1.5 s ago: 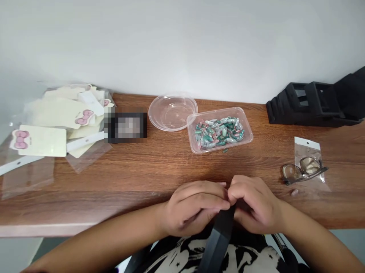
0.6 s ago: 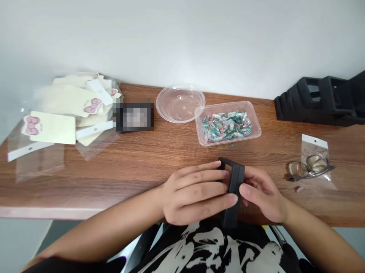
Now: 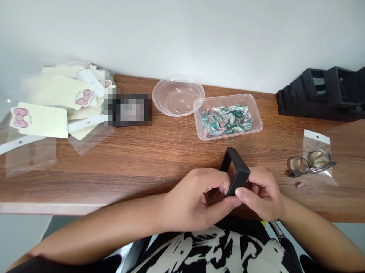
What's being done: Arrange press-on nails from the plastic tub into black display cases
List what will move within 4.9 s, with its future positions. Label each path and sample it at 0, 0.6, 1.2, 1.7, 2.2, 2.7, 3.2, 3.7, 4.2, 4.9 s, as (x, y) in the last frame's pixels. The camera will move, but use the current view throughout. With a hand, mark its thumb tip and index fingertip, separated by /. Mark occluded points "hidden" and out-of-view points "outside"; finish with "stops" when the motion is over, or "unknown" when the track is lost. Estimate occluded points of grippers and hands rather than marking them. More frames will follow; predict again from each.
black hinged display case with clear windows: (236, 173) (238, 185) (235, 190) (231, 198) (228, 197) (228, 196) (232, 195) (232, 195) (228, 199) (232, 195)
left hand: (240, 201)/(222, 206) (240, 218)/(222, 219) (240, 221)/(230, 218) (233, 217)/(213, 218) (229, 211)/(209, 214) (231, 214)/(211, 213) (231, 217)/(211, 213) (232, 216)/(211, 217) (228, 217)/(209, 214) (225, 221)/(210, 217)
right hand: (236, 191)/(244, 201) (237, 207)/(238, 219) (235, 207)/(231, 216) (233, 206)/(231, 221) (230, 196)/(236, 213) (227, 198)/(247, 214) (229, 201)/(250, 215) (230, 200)/(251, 215) (231, 201)/(249, 217) (231, 204)/(248, 221)

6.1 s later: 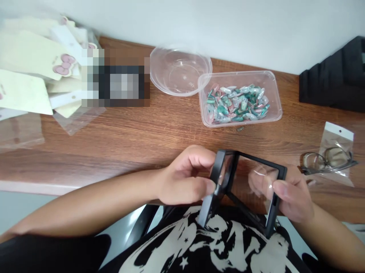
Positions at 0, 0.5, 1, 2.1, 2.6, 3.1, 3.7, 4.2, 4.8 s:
black hinged display case with clear windows: (240, 190) (248, 165) (249, 159) (256, 162) (254, 168) (252, 208) (248, 178) (250, 169) (242, 158)
left hand: (222, 196)/(205, 195) (206, 152)/(184, 162) (235, 161)/(243, 137) (240, 166)/(228, 169) (199, 163)/(243, 163) (240, 205)/(238, 198) (231, 183)/(249, 194) (235, 216)/(260, 210) (235, 215)/(255, 192)
right hand: (275, 184)/(280, 206) (317, 166)/(301, 193) (303, 171)/(293, 194) (326, 158)/(312, 191) (332, 144)/(318, 174) (297, 153)/(297, 185) (272, 142)/(261, 146) (262, 142)/(262, 141) (262, 151)/(263, 141)

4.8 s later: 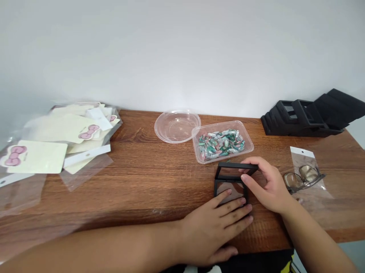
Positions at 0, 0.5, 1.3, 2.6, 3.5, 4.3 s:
black hinged display case with clear windows: (233, 185) (228, 187) (221, 185) stops
left hand: (238, 253)/(252, 219) (231, 259)/(250, 253) (230, 246)/(237, 249) (229, 249)/(244, 242) (230, 244)/(245, 241) (230, 245)/(244, 243)
right hand: (244, 174)/(242, 166) (257, 155)/(249, 153) (223, 141)/(221, 144) (219, 111)/(219, 111) (209, 142)/(207, 141) (209, 138)/(207, 139)

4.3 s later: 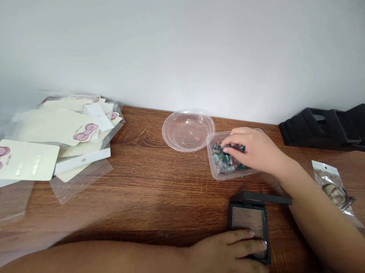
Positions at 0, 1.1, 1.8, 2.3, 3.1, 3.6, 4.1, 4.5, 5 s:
left hand: outside outside/(270, 266) outside outside outside outside stops

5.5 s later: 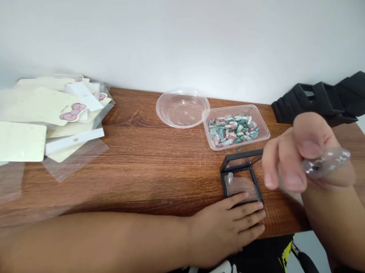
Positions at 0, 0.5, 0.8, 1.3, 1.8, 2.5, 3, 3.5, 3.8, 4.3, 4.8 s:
silver glitter press-on nail: (326, 163) (258, 183) (239, 177) (236, 179) (236, 182) (241, 169) (240, 173) (238, 176) (237, 173) hidden hidden
left hand: (248, 247)/(263, 228) (250, 246)/(267, 238) (251, 240)/(263, 232) (249, 237)/(261, 231) (248, 236)/(261, 230) (248, 236)/(261, 231) (248, 235)/(260, 231) (249, 235)/(261, 230) (245, 240)/(261, 232) stops
right hand: (323, 169)/(297, 161) (259, 177)/(255, 181) (245, 176)/(239, 178) (243, 178)/(236, 179) (241, 185)/(236, 173) (245, 173)/(238, 162) (248, 171)/(240, 167) (244, 181)/(235, 172) (239, 177)/(236, 170) (232, 176)/(229, 168) (233, 180)/(230, 171)

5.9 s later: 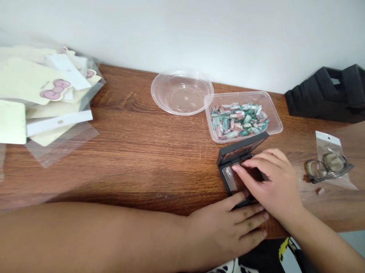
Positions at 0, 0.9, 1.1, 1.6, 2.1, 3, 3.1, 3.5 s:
black hinged display case with clear windows: (240, 165) (240, 165) (240, 165) (240, 165) (240, 165) (240, 165) (240, 165) (247, 171)
long silver press-on nail: hidden hidden hidden hidden hidden (283, 123) hidden (301, 202)
left hand: (248, 242)/(263, 233) (246, 243)/(262, 235) (244, 240)/(262, 233) (245, 242)/(262, 233) (245, 242)/(263, 234) (246, 242)/(262, 234) (245, 244)/(262, 233) (258, 269)/(270, 265)
right hand: (238, 166)/(245, 170) (281, 136)/(278, 133) (233, 122)/(223, 117) (235, 121)/(229, 122) (225, 129)/(221, 130) (258, 126)/(261, 110) unknown

